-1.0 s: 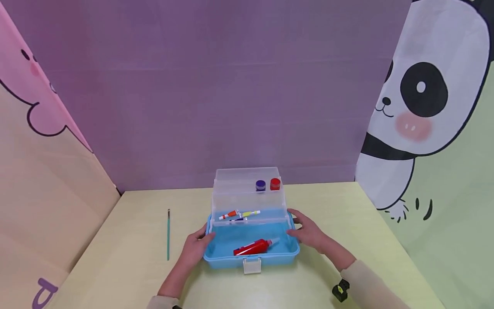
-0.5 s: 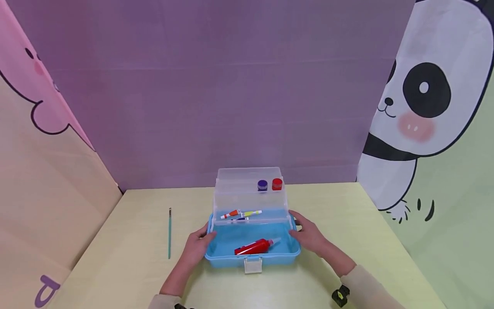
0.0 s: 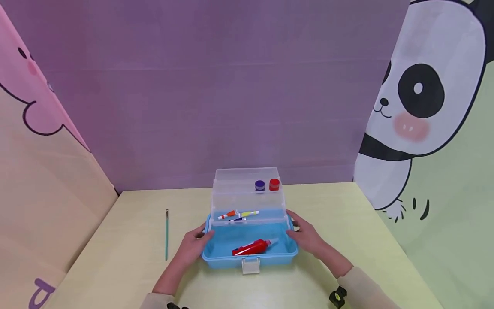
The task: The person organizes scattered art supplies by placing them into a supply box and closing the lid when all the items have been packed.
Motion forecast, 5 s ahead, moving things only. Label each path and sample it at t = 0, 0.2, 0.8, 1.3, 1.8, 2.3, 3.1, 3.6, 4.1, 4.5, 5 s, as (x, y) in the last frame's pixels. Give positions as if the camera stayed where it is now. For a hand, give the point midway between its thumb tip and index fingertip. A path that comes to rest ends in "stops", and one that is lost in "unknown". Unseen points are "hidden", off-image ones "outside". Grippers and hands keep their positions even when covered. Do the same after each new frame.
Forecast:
teal paintbrush: (167, 235) (167, 235) (167, 235) (167, 235) (168, 232) (170, 229) (168, 227) (160, 211) (167, 198) (178, 187) (189, 176)
left hand: (204, 224) (201, 223) (177, 226) (162, 236) (163, 246) (158, 251) (146, 247) (133, 233) (138, 214) (149, 200) (161, 185)

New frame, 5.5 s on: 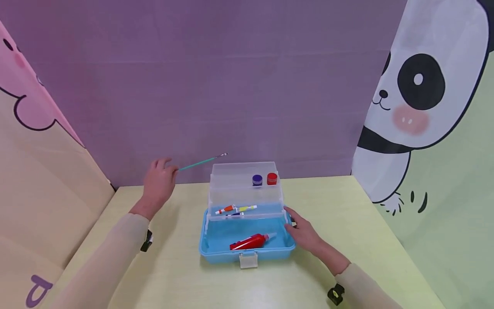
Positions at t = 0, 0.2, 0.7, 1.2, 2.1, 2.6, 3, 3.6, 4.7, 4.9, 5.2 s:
teal paintbrush: (201, 163) (208, 160) (228, 158) (246, 162) (250, 165) (245, 172) stops
left hand: (173, 170) (181, 167) (200, 161) (218, 162) (222, 164) (218, 162) (210, 162) (198, 169) (198, 188) (196, 185) (193, 185)
right hand: (276, 214) (277, 214) (276, 214) (276, 215) (276, 215) (276, 215) (276, 214) (277, 214) (278, 212) (282, 201) (279, 196)

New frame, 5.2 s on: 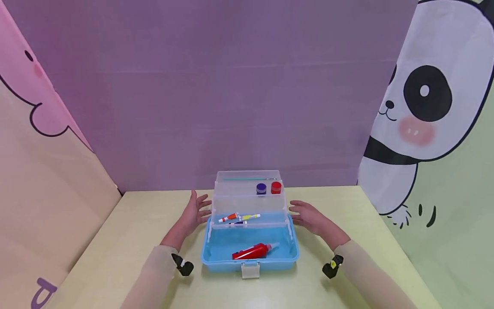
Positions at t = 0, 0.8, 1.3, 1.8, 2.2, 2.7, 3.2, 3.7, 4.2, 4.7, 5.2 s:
blue supply box with clear hinged lid: (249, 226) (249, 226) (250, 225) (248, 222) (247, 221) (247, 220) (246, 217) stops
left hand: (197, 191) (199, 191) (199, 190) (199, 188) (198, 186) (197, 183) (195, 180) (194, 179) (193, 179) (192, 182) (193, 184)
right hand: (283, 204) (279, 197) (277, 197) (276, 194) (274, 192) (273, 190) (273, 186) (274, 185) (275, 185) stops

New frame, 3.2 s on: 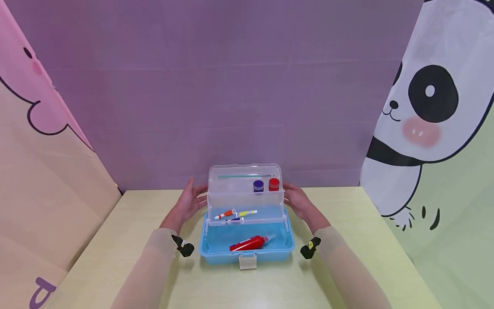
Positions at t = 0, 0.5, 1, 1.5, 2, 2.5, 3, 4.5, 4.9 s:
blue supply box with clear hinged lid: (246, 217) (246, 215) (245, 214) (246, 214) (246, 215) (246, 218) (246, 221) (246, 227) (246, 229)
left hand: (196, 180) (195, 178) (194, 178) (193, 181) (193, 184) (194, 189) (197, 194) (202, 217) (203, 223)
right hand: (274, 186) (275, 185) (276, 185) (278, 185) (279, 183) (280, 189) (280, 193) (281, 217) (281, 224)

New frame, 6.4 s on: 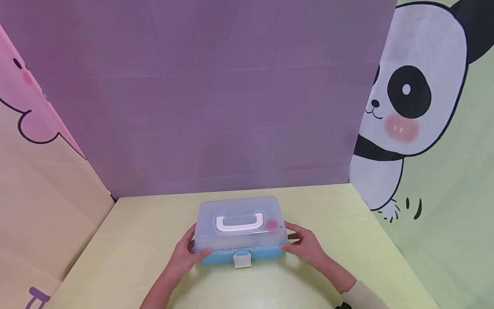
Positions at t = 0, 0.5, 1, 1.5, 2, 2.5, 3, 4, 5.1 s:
right hand: (274, 232) (274, 232) (257, 248) (244, 264) (256, 224) (261, 224) (260, 225) (240, 248) (233, 269)

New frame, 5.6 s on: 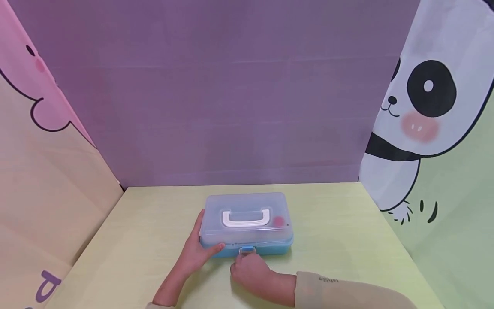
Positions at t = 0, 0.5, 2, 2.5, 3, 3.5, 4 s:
right hand: (236, 265) (233, 265) (239, 247) stops

